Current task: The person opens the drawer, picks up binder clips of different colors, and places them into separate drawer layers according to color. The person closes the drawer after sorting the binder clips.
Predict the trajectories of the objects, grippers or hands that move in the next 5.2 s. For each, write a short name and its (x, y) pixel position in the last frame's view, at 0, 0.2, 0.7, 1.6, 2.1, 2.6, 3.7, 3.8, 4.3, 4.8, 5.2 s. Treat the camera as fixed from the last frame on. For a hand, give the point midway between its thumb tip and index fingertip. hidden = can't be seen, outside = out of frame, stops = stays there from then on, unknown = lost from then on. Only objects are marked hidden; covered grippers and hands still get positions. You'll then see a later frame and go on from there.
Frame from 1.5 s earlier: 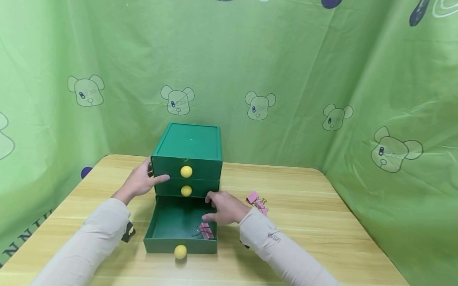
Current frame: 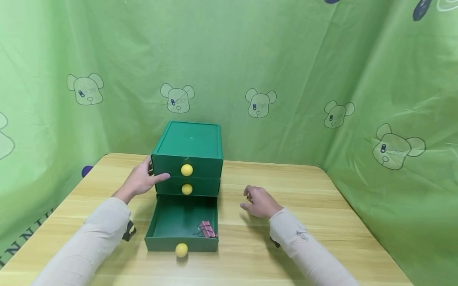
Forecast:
right hand: (253, 200) (258, 202) (265, 206) (269, 204) (267, 205) (266, 205) (269, 204) (269, 205) (271, 204) (272, 203) (273, 199)

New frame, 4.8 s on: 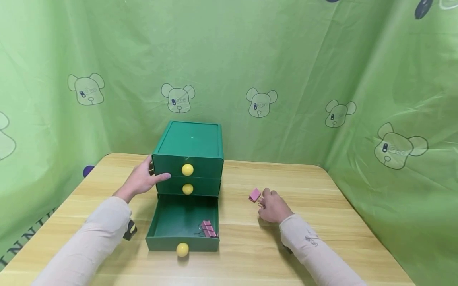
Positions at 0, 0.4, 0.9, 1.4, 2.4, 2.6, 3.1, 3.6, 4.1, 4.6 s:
pair of pink binder clips: hidden hidden hidden hidden (259, 193) (258, 193) (255, 193) (252, 194) (249, 195) (246, 195)
right hand: (273, 203) (274, 199) (272, 192) (272, 191) (266, 190) (265, 189) (263, 190) (259, 191) (255, 192) (252, 191)

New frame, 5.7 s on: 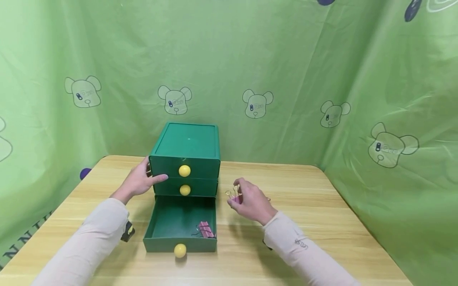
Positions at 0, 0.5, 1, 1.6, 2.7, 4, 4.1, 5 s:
pair of pink binder clips: (235, 197) (232, 198) (229, 199) (226, 199) (219, 203) (209, 206) (209, 206) (203, 209)
right hand: (242, 192) (239, 193) (235, 193) (233, 195) (225, 199) (216, 202) (215, 202) (211, 206)

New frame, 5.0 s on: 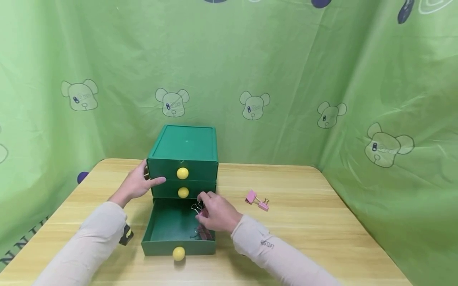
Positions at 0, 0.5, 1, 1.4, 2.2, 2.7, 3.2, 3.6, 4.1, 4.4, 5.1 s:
pair of pink binder clips: (201, 211) (198, 213) (195, 215) (193, 216) (191, 218) (190, 218) (190, 219) (190, 220) (189, 220) (190, 220) (194, 223)
right hand: (209, 207) (206, 209) (204, 211) (202, 213) (201, 216) (201, 217) (201, 217) (201, 217) (200, 216) (200, 216) (201, 211)

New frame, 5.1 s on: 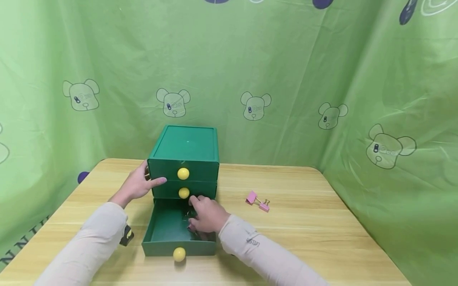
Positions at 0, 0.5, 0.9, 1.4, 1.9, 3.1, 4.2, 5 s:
right hand: (202, 211) (206, 208) (211, 207) (217, 204) (221, 203) (236, 197) (248, 195) (257, 193)

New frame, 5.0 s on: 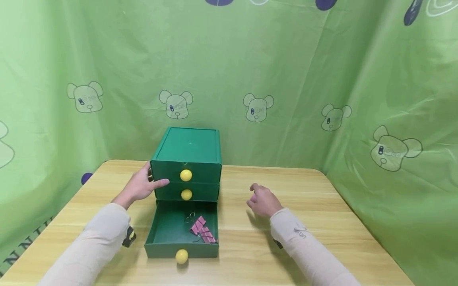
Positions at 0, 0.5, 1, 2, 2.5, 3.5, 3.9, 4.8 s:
right hand: (259, 195) (264, 195) (267, 198) (273, 202) (275, 204) (275, 202) (275, 201) (269, 198)

